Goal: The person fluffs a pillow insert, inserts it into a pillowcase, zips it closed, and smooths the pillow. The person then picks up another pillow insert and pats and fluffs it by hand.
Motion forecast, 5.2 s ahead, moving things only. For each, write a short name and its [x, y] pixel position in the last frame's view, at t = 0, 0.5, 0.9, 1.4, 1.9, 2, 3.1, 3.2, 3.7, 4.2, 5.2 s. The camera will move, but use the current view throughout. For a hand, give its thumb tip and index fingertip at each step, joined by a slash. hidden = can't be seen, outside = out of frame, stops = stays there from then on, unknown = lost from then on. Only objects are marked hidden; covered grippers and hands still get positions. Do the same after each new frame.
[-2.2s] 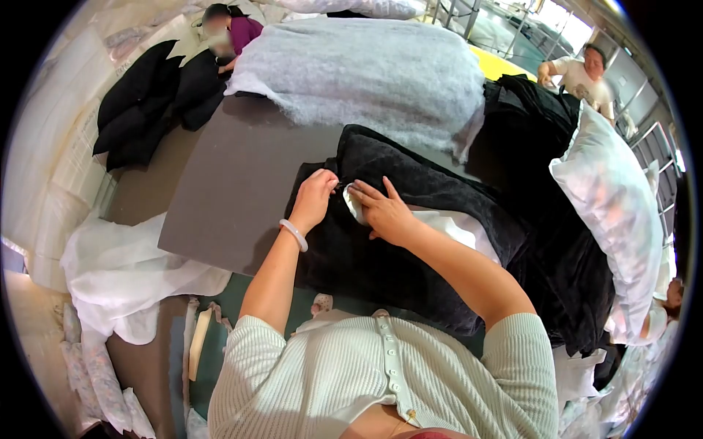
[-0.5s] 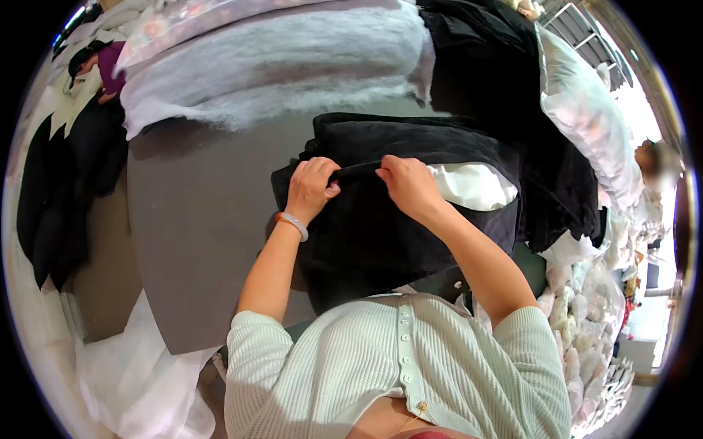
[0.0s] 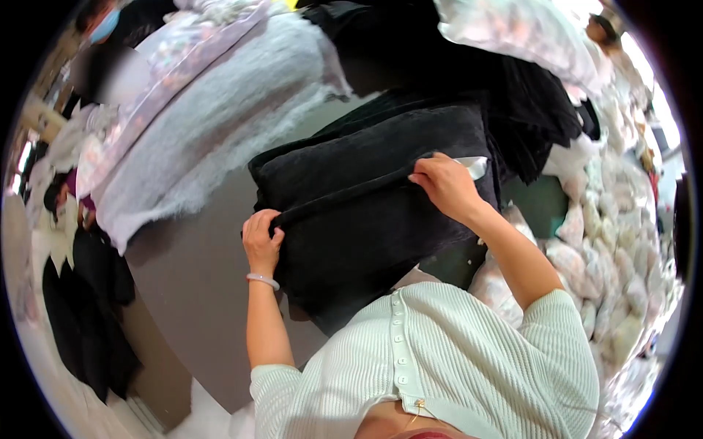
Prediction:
black velvet pillowcase: [368, 209] [413, 188] [434, 178] [454, 173] [469, 171] [471, 171] [475, 163] [477, 162] [484, 166] [467, 169] [419, 186]
left hand: [279, 226]/[278, 216] [413, 179]/[413, 163] [398, 168]/[393, 167] [402, 168]/[399, 165] [491, 165]/[496, 160] [490, 166]/[494, 161] [485, 156]/[490, 151] [488, 154]/[492, 147] [475, 163]/[476, 147] [475, 156]/[473, 154] [336, 202]/[343, 185]
right hand: [414, 174]/[422, 174] [415, 177]/[417, 185] [435, 172]/[440, 172] [490, 165]/[493, 168] [497, 169]/[499, 171] [494, 169]/[496, 172] [489, 159]/[492, 152] [490, 160]/[494, 153] [482, 167]/[494, 147] [484, 165]/[492, 146] [488, 166]/[492, 159]

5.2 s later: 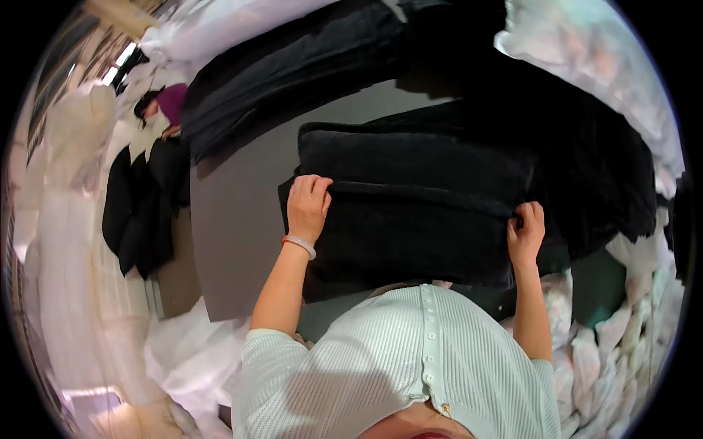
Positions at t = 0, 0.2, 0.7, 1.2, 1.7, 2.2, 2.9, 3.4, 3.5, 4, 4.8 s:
black velvet pillowcase: [415, 209] [404, 204] [383, 203] [389, 153] [353, 208] [370, 200] [323, 217] [312, 220] [299, 222] [383, 197] [406, 175]
left hand: [328, 193]/[334, 181] [316, 212]/[318, 206] [306, 179]/[293, 164] [197, 192]/[213, 165] [152, 196]/[168, 172] [333, 148]/[324, 136] [276, 230]/[276, 242] [273, 260]/[266, 256] [224, 251]/[210, 245] [342, 179]/[330, 153] [358, 170]/[359, 145]
right hand: [515, 219]/[520, 213] [512, 226]/[514, 216] [451, 192]/[455, 158] [590, 174]/[583, 146] [574, 110]/[565, 90] [394, 144]/[394, 124] [257, 171]/[252, 139] [259, 162]/[267, 150] [245, 121]/[254, 110] [401, 165]/[402, 138] [428, 159]/[425, 130]

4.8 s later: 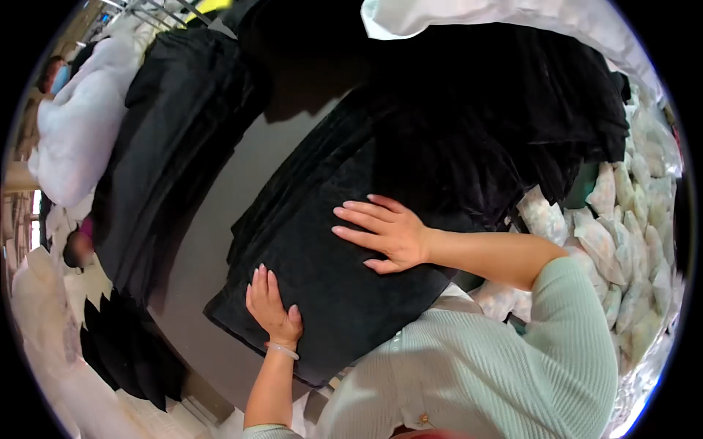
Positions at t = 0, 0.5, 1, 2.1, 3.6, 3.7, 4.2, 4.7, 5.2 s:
black velvet pillowcase: [335, 263] [324, 283] [320, 266] [458, 312] hidden hidden hidden hidden hidden
left hand: [282, 276]/[266, 247] [332, 325]/[318, 279] [339, 310]/[318, 264] [279, 380]/[269, 359] [568, 239]/[563, 232] [558, 245]/[555, 239] [513, 313]/[510, 303] [393, 382]/[389, 376] [417, 346]/[416, 336]
right hand: [348, 222]/[325, 190] [349, 302]/[310, 259] [336, 293]/[308, 254] [548, 273]/[531, 243] [577, 217]/[575, 218] [560, 255]/[556, 257] [557, 232]/[551, 234] outside outside/[518, 429]

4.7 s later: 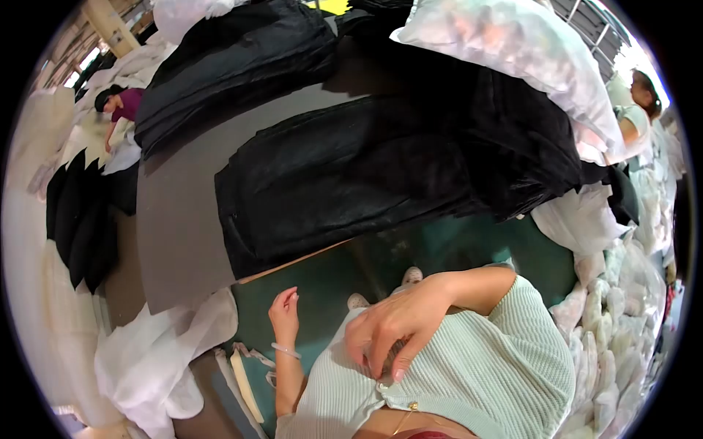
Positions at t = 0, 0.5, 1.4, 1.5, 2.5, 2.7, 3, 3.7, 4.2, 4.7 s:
white pillow insert with pastel filling: [468, 323] [468, 323] [454, 336] [447, 335] [466, 357] [501, 337] [568, 274] [313, 193] [325, 220] [323, 219]
left hand: [294, 294]/[295, 289] [333, 254]/[336, 251] [397, 230]/[394, 201] [391, 229]/[388, 199] [399, 238]/[396, 203] [401, 241]/[408, 208] [401, 303]/[400, 269] [179, 243]/[155, 239] [282, 217]/[261, 196] [285, 209]/[267, 190]
right hand: [405, 385]/[381, 380] [420, 360]/[403, 348] [479, 328]/[477, 330] [472, 336]/[472, 340] [489, 353]/[484, 358] [527, 335]/[522, 337] [576, 344]/[574, 340] [375, 207]/[373, 225] [335, 193]/[325, 159] [338, 187]/[329, 159]

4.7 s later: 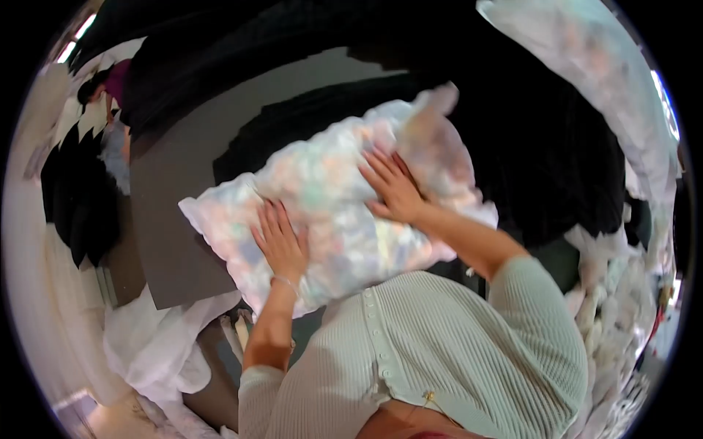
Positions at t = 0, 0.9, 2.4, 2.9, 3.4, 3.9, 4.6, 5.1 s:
white pillow insert with pastel filling: [341, 209] [355, 201] [393, 205] [406, 205] [428, 207] [407, 196] [402, 203] [358, 211]
left hand: [303, 226]/[280, 202] [350, 202]/[337, 162] [356, 211]/[350, 171] [457, 202]/[458, 174] [455, 207]/[457, 194] [442, 208]/[449, 177] [440, 218]/[458, 206] [340, 224]/[328, 187]
right hand: [369, 204]/[361, 167] [394, 181]/[393, 142] [502, 169]/[509, 149] [466, 234]/[462, 223] [475, 204]/[475, 188] [478, 194]/[465, 183] [481, 206]/[466, 194] [473, 190]/[454, 181]

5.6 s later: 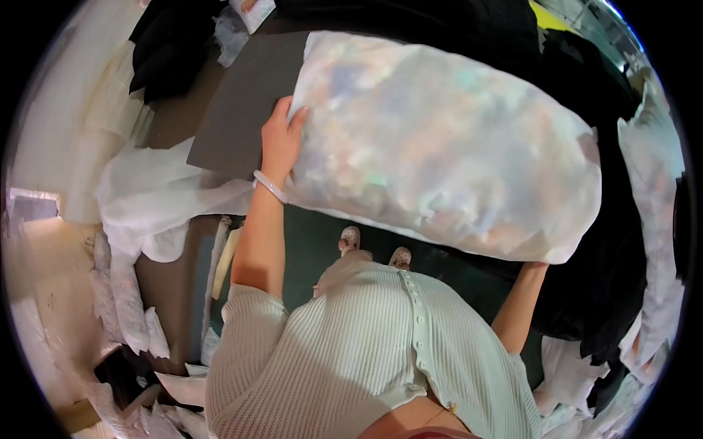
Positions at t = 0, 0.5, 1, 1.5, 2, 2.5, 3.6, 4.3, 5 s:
white pillow insert with pastel filling: [439, 148] [416, 127] [433, 119] [457, 129] [454, 129] [442, 134] [536, 237] [486, 147] [481, 146]
black velvet pillowcase: [461, 100] [461, 100] [461, 100] [461, 100] [461, 100] [461, 100] [418, 150] [382, 139] [380, 110]
left hand: [307, 108]/[298, 99] [400, 103]/[394, 76] [412, 100]/[405, 73] [405, 96]/[402, 84] [416, 95]/[422, 72] [335, 97]/[326, 94] [435, 140]/[441, 133] [460, 64]/[457, 61] [505, 85]/[508, 87]
right hand: [555, 225]/[549, 209] [498, 138]/[506, 112] [418, 113]/[429, 84] [439, 118]/[448, 91] [476, 123]/[494, 102] [551, 144]/[570, 149] [587, 265]/[590, 254] [497, 133]/[503, 136] [469, 135]/[475, 136]

